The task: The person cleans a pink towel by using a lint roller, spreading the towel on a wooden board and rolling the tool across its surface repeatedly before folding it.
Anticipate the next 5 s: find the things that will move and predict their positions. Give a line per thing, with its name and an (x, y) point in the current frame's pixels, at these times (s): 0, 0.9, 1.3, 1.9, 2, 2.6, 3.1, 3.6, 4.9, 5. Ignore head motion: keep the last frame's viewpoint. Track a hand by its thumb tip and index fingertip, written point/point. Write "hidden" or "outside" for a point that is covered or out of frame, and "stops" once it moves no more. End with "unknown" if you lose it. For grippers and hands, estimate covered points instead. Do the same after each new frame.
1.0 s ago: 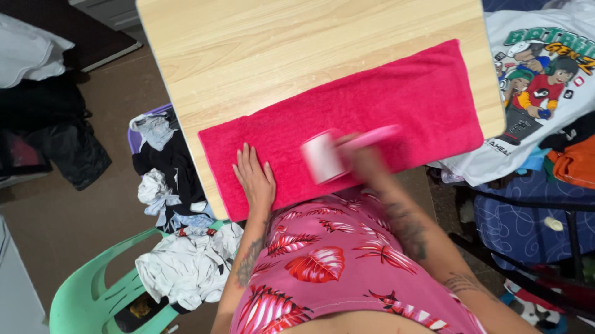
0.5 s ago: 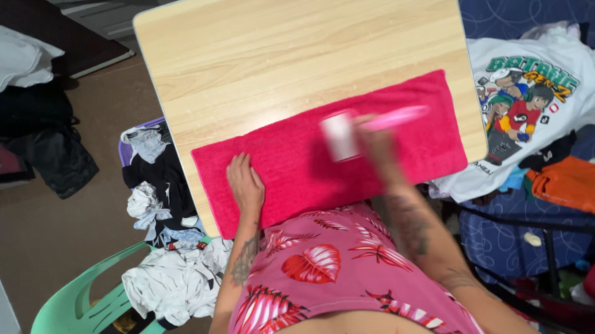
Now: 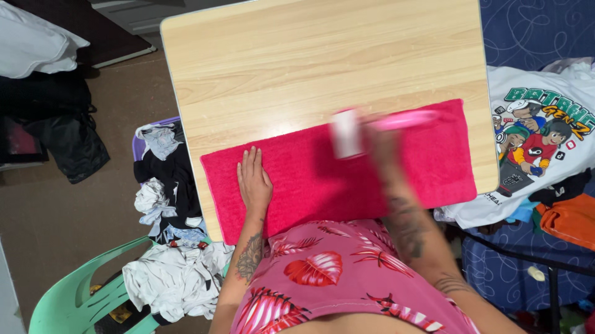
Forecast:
pink towel: (339, 173) (333, 166) (328, 172) (321, 175) (321, 175) (321, 175) (321, 175) (321, 175) (385, 164) (376, 163)
pink lint roller: (372, 128) (280, 192) (307, 156) (289, 186) (260, 211) (247, 210) (238, 199) (242, 198) (386, 147) (419, 141)
left hand: (262, 170)/(258, 150) (234, 186)/(227, 171) (229, 189)/(222, 172) (214, 216)/(193, 211) (211, 219)/(192, 214) (208, 228)/(193, 221) (205, 228)/(195, 223) (203, 231)/(194, 224) (329, 172)/(318, 156) (313, 175)/(304, 164)
right hand: (363, 123)/(360, 130) (274, 199)/(270, 196) (303, 155)/(300, 154) (280, 191)/(278, 189) (254, 214)/(250, 214) (240, 213)/(235, 211) (223, 204)/(220, 203) (229, 197)/(227, 195) (386, 167)/(385, 161) (416, 155)/(417, 150)

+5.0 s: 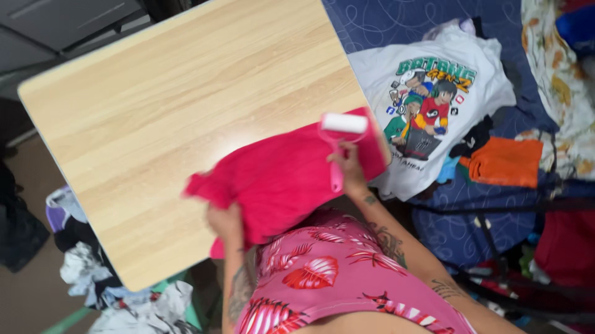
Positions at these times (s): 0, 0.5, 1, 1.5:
pink towel: (284, 178) (287, 188) (276, 212) outside
pink lint roller: (339, 146) (370, 112) (366, 106) (366, 106)
left hand: (233, 202)/(223, 193) (231, 214)/(212, 217) (249, 240)/(219, 243) (291, 294)/(294, 284)
right hand: (332, 161)/(330, 156) (376, 141)/(377, 134) (324, 212)/(320, 200) (295, 309)/(286, 307)

